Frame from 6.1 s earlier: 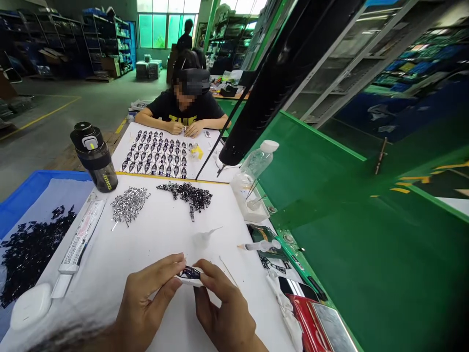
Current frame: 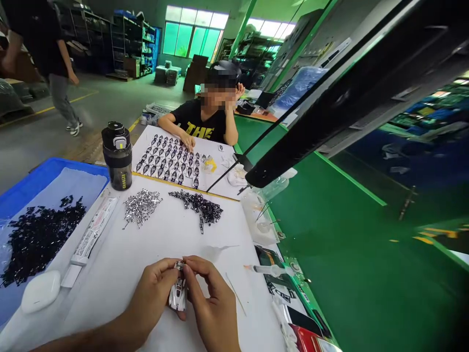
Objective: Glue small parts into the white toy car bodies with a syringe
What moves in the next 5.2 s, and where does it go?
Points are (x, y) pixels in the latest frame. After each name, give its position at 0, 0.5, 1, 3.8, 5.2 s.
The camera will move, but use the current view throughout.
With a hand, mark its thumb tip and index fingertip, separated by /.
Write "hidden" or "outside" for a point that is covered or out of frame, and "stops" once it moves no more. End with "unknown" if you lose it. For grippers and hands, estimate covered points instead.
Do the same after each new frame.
small white glue bottle with nozzle: (211, 255) (211, 255) (224, 252) (256, 301) (208, 253)
left hand: (187, 263)/(195, 268) (185, 264)/(190, 276) (189, 267)/(183, 259) (188, 266)/(182, 257) (181, 269)/(184, 264)
right hand: (188, 267)/(184, 264) (199, 277)/(201, 279) (221, 255)/(217, 245) (247, 273)/(243, 279) (280, 217)/(277, 214)

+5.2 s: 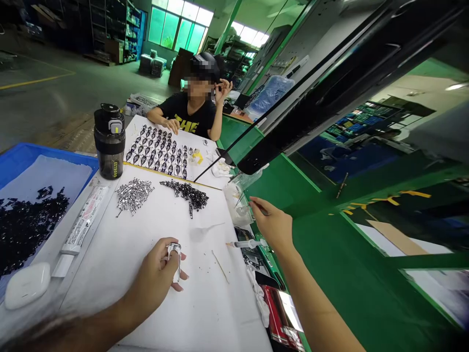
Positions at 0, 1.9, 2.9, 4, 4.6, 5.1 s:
white toy car body: (174, 262) (178, 263) (184, 273) stops
clear plastic syringe: (248, 243) (248, 243) (248, 243) (297, 262) (226, 256) (221, 256)
left hand: (178, 249)/(179, 245) (183, 252)/(182, 244) (189, 249)/(191, 249) (183, 250)/(187, 244) (182, 247)/(190, 247) (186, 246)/(191, 248)

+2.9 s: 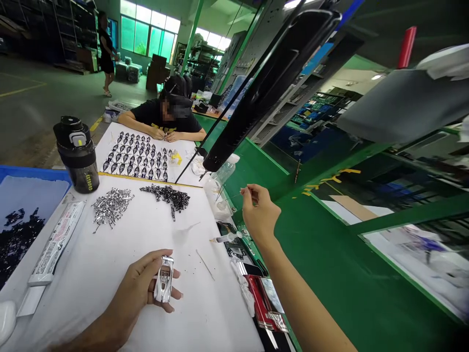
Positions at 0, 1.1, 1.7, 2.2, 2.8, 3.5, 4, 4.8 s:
clear plastic syringe: (227, 238) (256, 249) (198, 254) (193, 255) (195, 258) (194, 262) (197, 261) (202, 258)
right hand: (247, 190)/(246, 186) (260, 235)/(238, 229) (215, 234)/(192, 250) (208, 235)/(185, 256) (210, 238)/(187, 259) (210, 242)/(184, 266) unknown

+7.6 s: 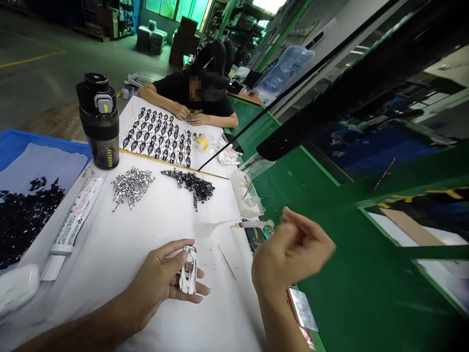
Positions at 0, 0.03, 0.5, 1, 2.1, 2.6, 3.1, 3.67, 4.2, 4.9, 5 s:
white toy car body: (188, 270) (188, 270) (188, 269) (178, 247) (179, 246) (177, 241) (189, 247) (203, 259) (208, 264) (198, 256) (196, 256)
small black plastic part: hidden hidden (196, 202) hidden (179, 245) (177, 239) (185, 246) hidden hidden hidden hidden
left hand: (188, 247)/(192, 241) (188, 247)/(192, 242) (188, 247)/(193, 243) (171, 231)/(176, 223) (180, 231)/(178, 221) (177, 230)/(169, 219) (190, 247)/(185, 236) (199, 264)/(198, 265) (196, 276)/(204, 268) (184, 261)/(192, 258) (182, 260)/(190, 258)
right hand: (272, 213)/(280, 210) (271, 215)/(279, 210) (197, 207)/(193, 204) unknown

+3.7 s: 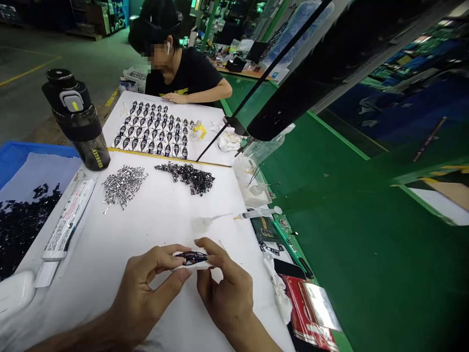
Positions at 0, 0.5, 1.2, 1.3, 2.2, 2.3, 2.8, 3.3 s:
white toy car body: (193, 260) (196, 267) (188, 257) (187, 257) (177, 259) (178, 260) (178, 263) (192, 274)
left hand: (187, 267)/(185, 269) (185, 280)/(191, 271) (173, 263)/(179, 261) (171, 262)/(177, 260) (168, 261)/(164, 277) (168, 262)/(164, 278) (167, 261)/(166, 279) (167, 272)/(178, 266)
right hand: (206, 258)/(200, 256) (213, 267)/(208, 240) (193, 255)/(189, 245) (191, 255)/(186, 246) (183, 262)/(176, 244) (184, 262)/(177, 247) (185, 264)/(180, 256) (200, 276)/(201, 253)

